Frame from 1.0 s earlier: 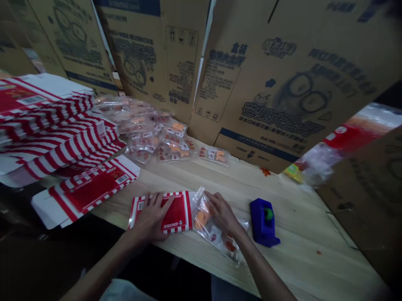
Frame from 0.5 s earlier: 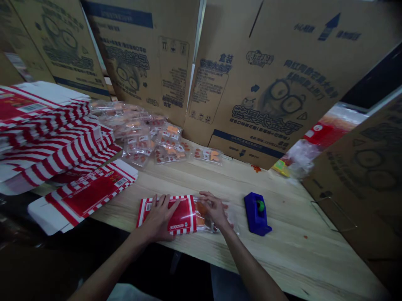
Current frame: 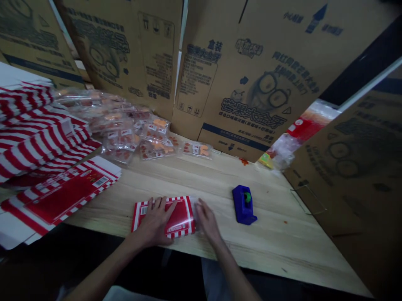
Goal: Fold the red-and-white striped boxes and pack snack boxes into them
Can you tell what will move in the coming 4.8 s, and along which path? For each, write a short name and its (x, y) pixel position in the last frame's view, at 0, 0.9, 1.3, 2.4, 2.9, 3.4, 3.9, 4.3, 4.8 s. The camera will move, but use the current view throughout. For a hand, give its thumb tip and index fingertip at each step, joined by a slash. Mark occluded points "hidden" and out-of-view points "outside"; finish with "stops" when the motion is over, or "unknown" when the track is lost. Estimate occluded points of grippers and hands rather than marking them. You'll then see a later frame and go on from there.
red-and-white striped box: (165, 217) (175, 270) (171, 277) (169, 288) (167, 297) (171, 298) outside (177, 296) (175, 269)
clear snack packet: (196, 215) (181, 222) (181, 225) hidden hidden hidden hidden hidden hidden
left hand: (167, 238)/(173, 201) (166, 252)/(156, 215) (165, 254)/(158, 212) (166, 236)/(164, 242) (166, 241)/(164, 248) (170, 242)/(169, 241) (170, 247)/(171, 252) (178, 244)/(176, 238) (174, 227)/(169, 219)
right hand: (201, 205)/(199, 199) (189, 244)/(202, 217) (188, 250)/(201, 221) (193, 242)/(190, 243) (195, 242)/(190, 247) (188, 244)/(194, 243) (193, 249)/(190, 256) (197, 245)/(194, 250) (253, 209)/(252, 213)

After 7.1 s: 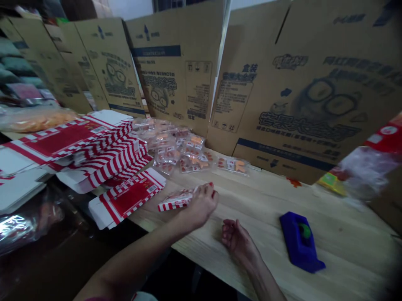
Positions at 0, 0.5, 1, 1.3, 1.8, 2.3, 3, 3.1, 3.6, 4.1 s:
red-and-white striped box: (181, 199) (232, 201) (249, 195) stops
red-and-white striped box: (129, 196) (129, 196) (129, 192) (179, 207) (202, 237) (209, 244) (203, 293) (203, 296) outside outside
left hand: (209, 202)/(214, 196) (169, 198)/(160, 178) (143, 195)/(135, 174) (184, 220)/(175, 185) (197, 227)/(194, 220) (194, 236)/(198, 222) (198, 239)/(198, 244) (199, 239)/(196, 247) (200, 252)/(199, 256) (201, 253)/(200, 258)
right hand: (234, 221)/(226, 221) (250, 215)/(254, 211) (249, 210)/(254, 205) (188, 224)/(192, 205) (218, 230)/(218, 224) (225, 236)/(223, 226) (232, 257)/(228, 259) (231, 257)/(230, 258) (229, 270)/(225, 268) (229, 270)/(230, 271)

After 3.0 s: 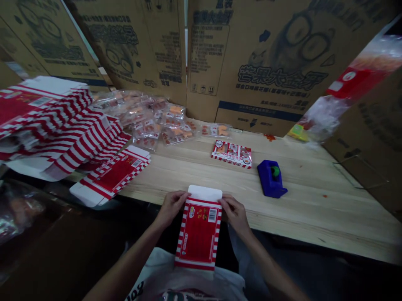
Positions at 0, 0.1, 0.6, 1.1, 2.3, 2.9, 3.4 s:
red-and-white striped box: (200, 231) (200, 233) (200, 240) (202, 242) (204, 229) (191, 220) (189, 228)
left hand: (190, 196)/(192, 200) (191, 196)/(190, 203) (193, 205)/(193, 208) (194, 205)/(194, 209) (199, 198)/(195, 195) (207, 186)/(203, 186) (215, 197)/(213, 196)
right hand: (220, 202)/(217, 205) (220, 202)/(219, 203) (219, 211)/(215, 211) (218, 211)/(220, 212) (282, 182)/(279, 186) (286, 198)/(284, 203) (210, 201)/(220, 206)

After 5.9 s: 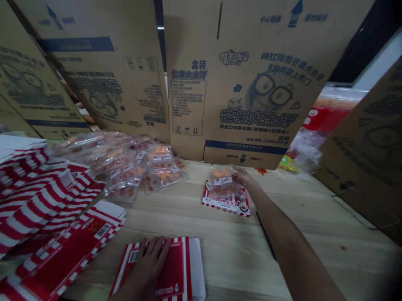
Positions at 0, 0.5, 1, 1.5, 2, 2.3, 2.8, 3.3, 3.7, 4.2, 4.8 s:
red-and-white striped box: (160, 269) (158, 264) (165, 272) (169, 276) (163, 281) (164, 282) outside outside outside outside outside
clear snack packet: (225, 185) (233, 257) (217, 266) (209, 267) hidden hidden hidden hidden hidden hidden hidden
left hand: (159, 298)/(170, 242) (168, 290)/(164, 237) outside/(177, 242) outside/(181, 245) outside/(171, 249) (187, 298)/(170, 245) outside/(171, 270) outside outside outside outside
right hand: (229, 168)/(229, 168) (223, 222)/(215, 211) (207, 246)/(199, 247) (210, 278)/(209, 251) (197, 273)/(197, 253) (198, 279)/(206, 252) outside/(227, 276) outside outside outside outside

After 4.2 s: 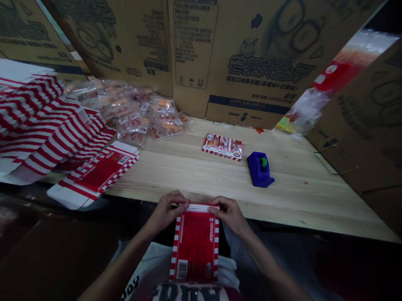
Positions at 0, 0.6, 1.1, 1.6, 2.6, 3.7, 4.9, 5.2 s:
red-and-white striped box: (196, 242) (199, 243) (199, 243) (207, 231) (209, 241) (210, 248) (224, 151) (225, 142)
left hand: (189, 203)/(191, 208) (190, 200)/(189, 204) (191, 205)/(193, 207) (194, 204)/(194, 200) (205, 204)/(200, 207) (211, 212)/(209, 215) (122, 172)/(103, 153) (120, 176)/(102, 157)
right hand: (210, 208)/(209, 208) (210, 203)/(214, 205) (217, 210)/(211, 208) (279, 176)/(276, 176) (263, 185)/(263, 189) (219, 220)/(218, 216) unknown

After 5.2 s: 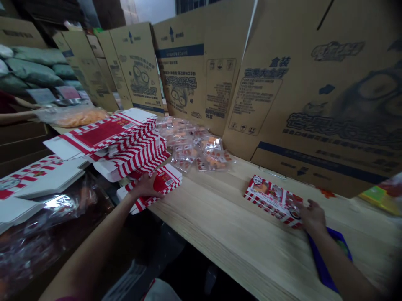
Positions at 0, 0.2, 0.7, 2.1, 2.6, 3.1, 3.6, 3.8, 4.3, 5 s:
red-and-white striped box: (151, 187) (148, 186) (216, 211) (239, 257) (240, 264) (227, 282) outside outside outside outside
left hand: (163, 196)/(155, 174) (162, 191)/(153, 168) (212, 230)/(200, 191) (225, 254)/(224, 243) (221, 266)/(227, 235) (216, 242)/(210, 247) (221, 247)/(218, 228) (220, 249)/(220, 240) (220, 257)/(222, 259) (223, 257)/(219, 261)
right hand: (293, 199)/(305, 201) (276, 201)/(280, 197) (216, 232)/(214, 211) unknown

